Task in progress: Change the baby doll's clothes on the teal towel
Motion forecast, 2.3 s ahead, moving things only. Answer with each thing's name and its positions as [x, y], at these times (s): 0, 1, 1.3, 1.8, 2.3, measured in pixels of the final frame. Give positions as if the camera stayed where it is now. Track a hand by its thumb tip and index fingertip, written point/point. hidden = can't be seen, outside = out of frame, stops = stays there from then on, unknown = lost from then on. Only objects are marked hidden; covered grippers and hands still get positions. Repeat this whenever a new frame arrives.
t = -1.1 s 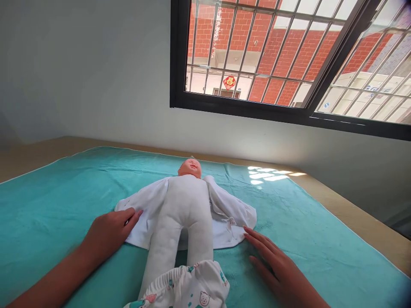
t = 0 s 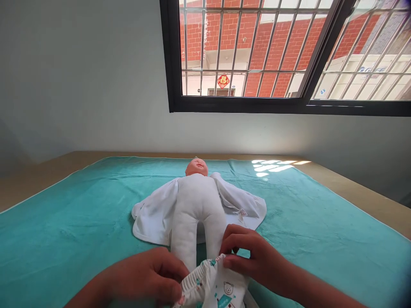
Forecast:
printed baby pants: [214, 287] [202, 273] [202, 271] [202, 270] [206, 256]
left hand: [182, 306]/[189, 305] [173, 241]/[176, 240] [171, 235]/[175, 234] [180, 229]/[182, 233] [177, 222]/[177, 234]
right hand: [222, 267]/[222, 264] [236, 245]/[233, 251] [241, 253]/[234, 244] [215, 244]/[220, 246] [219, 217]/[235, 219]

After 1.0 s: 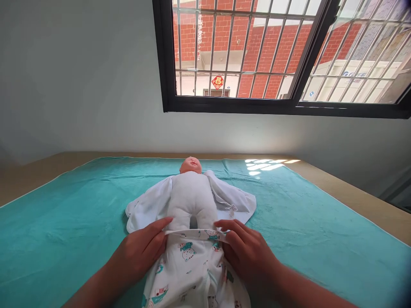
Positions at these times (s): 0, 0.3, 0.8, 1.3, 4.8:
printed baby pants: [193, 269] [193, 268] [192, 266] [197, 252] [207, 214]
baby doll: [192, 195] [192, 195] [192, 195] [192, 195] [208, 184]
left hand: [164, 239]/[167, 239] [163, 233]/[166, 233] [171, 227]/[173, 231] [168, 220]/[168, 232] unknown
right hand: [226, 241]/[223, 246] [231, 248]/[224, 240] [206, 240]/[211, 242] [209, 214]/[225, 215] [219, 215]/[208, 203]

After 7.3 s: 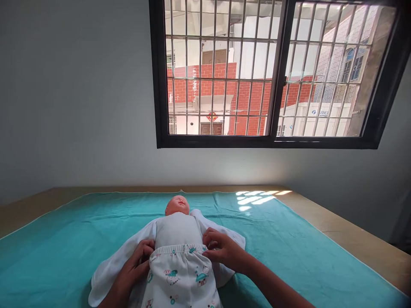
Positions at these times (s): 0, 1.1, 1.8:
printed baby pants: [180, 278] [177, 255] [177, 249]
left hand: [155, 256]/[152, 263] [159, 225]/[158, 233] [157, 227]/[157, 226]
right hand: [202, 256]/[206, 252] [193, 225]/[195, 228] [193, 221]/[191, 222]

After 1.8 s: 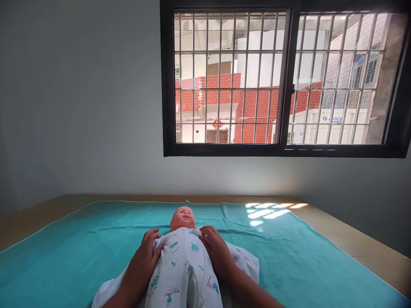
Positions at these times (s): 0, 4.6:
right hand: [201, 237]/[199, 239] [211, 253]/[204, 236]

